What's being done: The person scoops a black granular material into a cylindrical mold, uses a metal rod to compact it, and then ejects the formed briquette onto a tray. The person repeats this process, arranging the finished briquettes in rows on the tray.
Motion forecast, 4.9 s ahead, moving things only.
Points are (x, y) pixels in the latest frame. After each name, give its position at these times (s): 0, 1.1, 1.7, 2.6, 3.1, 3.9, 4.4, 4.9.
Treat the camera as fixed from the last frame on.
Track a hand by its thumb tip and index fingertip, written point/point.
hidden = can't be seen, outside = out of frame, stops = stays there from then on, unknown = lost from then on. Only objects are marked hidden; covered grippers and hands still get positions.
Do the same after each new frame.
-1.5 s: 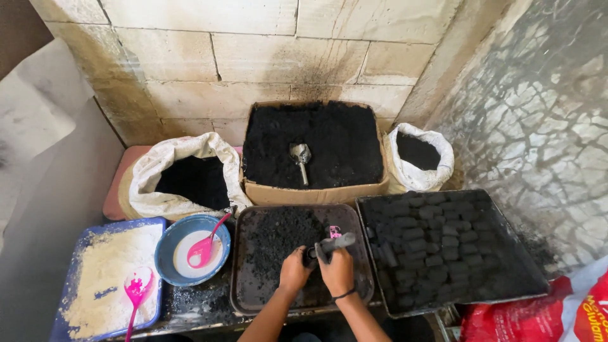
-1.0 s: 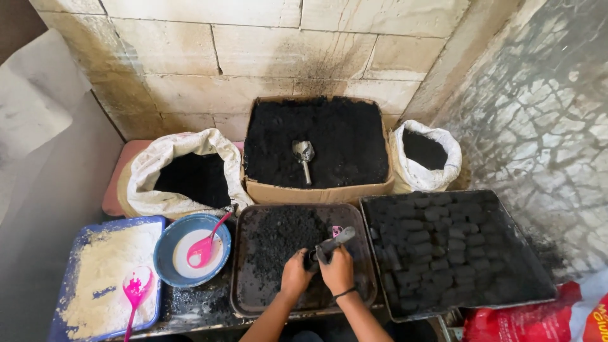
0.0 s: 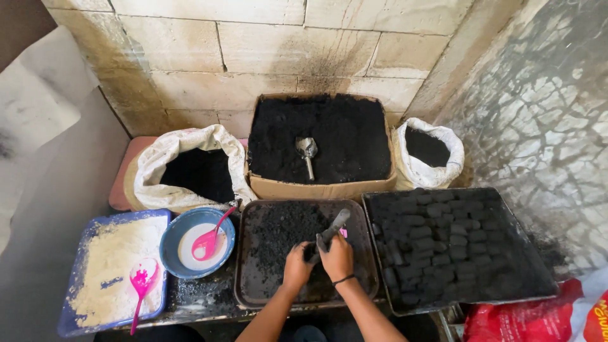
gray metal rod: (331, 231) (337, 233) (330, 229) (339, 215) (330, 223) (329, 228) (331, 222) (327, 220)
right hand: (318, 238)/(326, 237) (320, 240)/(326, 237) (316, 235)/(322, 236) (323, 223)/(329, 227) (317, 233)/(322, 234) (314, 239)/(321, 238) (319, 226)/(326, 227) (316, 227)/(324, 231)

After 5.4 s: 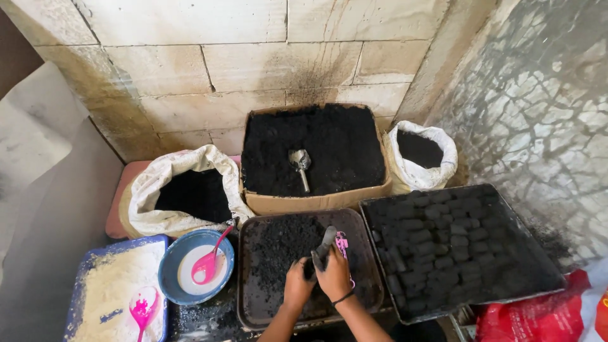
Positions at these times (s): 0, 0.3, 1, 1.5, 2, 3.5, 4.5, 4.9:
gray metal rod: (324, 247) (328, 246) (326, 239) (304, 239) (306, 247) (319, 255) (319, 257) (324, 253)
right hand: (313, 254)/(321, 247) (315, 252)/(323, 245) (314, 246)/(323, 251) (307, 257)/(310, 248) (308, 256)/(312, 250) (314, 260)/(318, 254) (310, 263)/(321, 265) (314, 259)/(325, 270)

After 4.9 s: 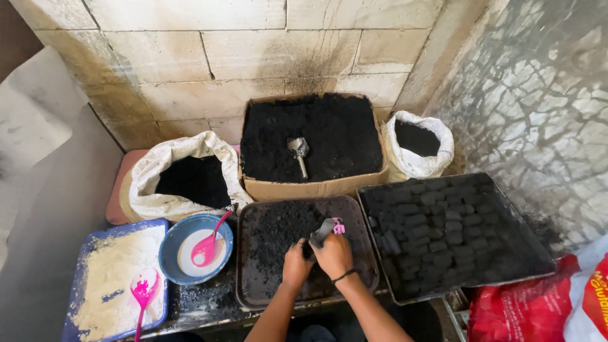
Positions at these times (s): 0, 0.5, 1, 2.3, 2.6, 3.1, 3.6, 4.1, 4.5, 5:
gray metal rod: (321, 235) (325, 230) (325, 227) (330, 225) (332, 226) (330, 222) (333, 208) (329, 215) (330, 220) (323, 218)
right hand: (312, 240)/(322, 250) (315, 241)/(322, 246) (314, 234)/(320, 241) (316, 235)/(320, 239) (316, 235)/(320, 233) (316, 232)/(320, 238) (319, 219)/(330, 232) (315, 229)/(322, 234) (315, 232)/(321, 234) (311, 230)/(317, 232)

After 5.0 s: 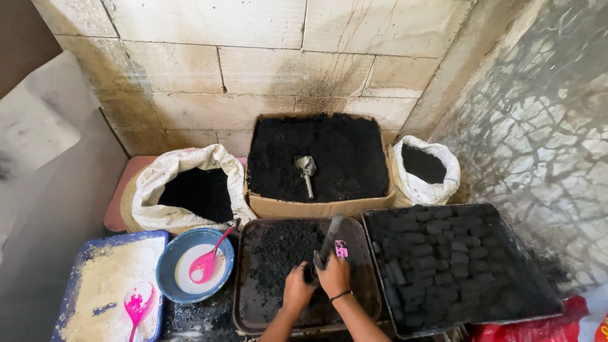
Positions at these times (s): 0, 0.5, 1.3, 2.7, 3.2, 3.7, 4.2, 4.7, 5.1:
gray metal rod: (328, 242) (340, 246) (335, 257) (324, 267) (333, 264) (331, 261) (336, 250) (335, 251) (336, 256)
left hand: (317, 276)/(314, 274) (318, 281)/(305, 259) (317, 277)/(313, 275) (312, 278)/(313, 273) (312, 282)/(313, 273) (319, 280)/(311, 270) (319, 281)/(308, 266) (321, 282)/(309, 265) (318, 279)/(312, 273)
right hand: (316, 254)/(322, 256) (323, 255)/(330, 260) (321, 264)/(324, 262) (319, 274)/(325, 276) (319, 266)/(322, 263) (317, 262)/(324, 268) (323, 256)/(329, 263) (321, 261)/(327, 265) (320, 261)/(327, 265)

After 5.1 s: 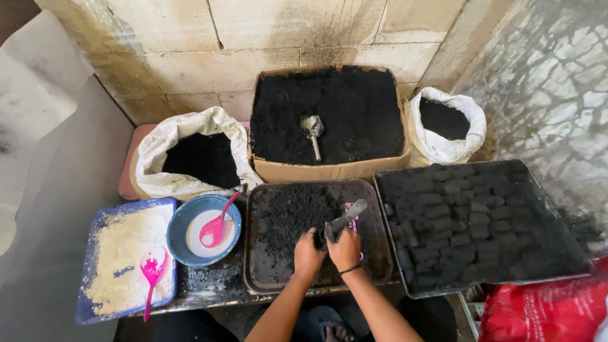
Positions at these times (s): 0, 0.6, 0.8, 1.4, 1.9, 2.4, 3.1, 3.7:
gray metal rod: (344, 219) (344, 220) (348, 220) (342, 210) (338, 215) (340, 207) (335, 225) (337, 222)

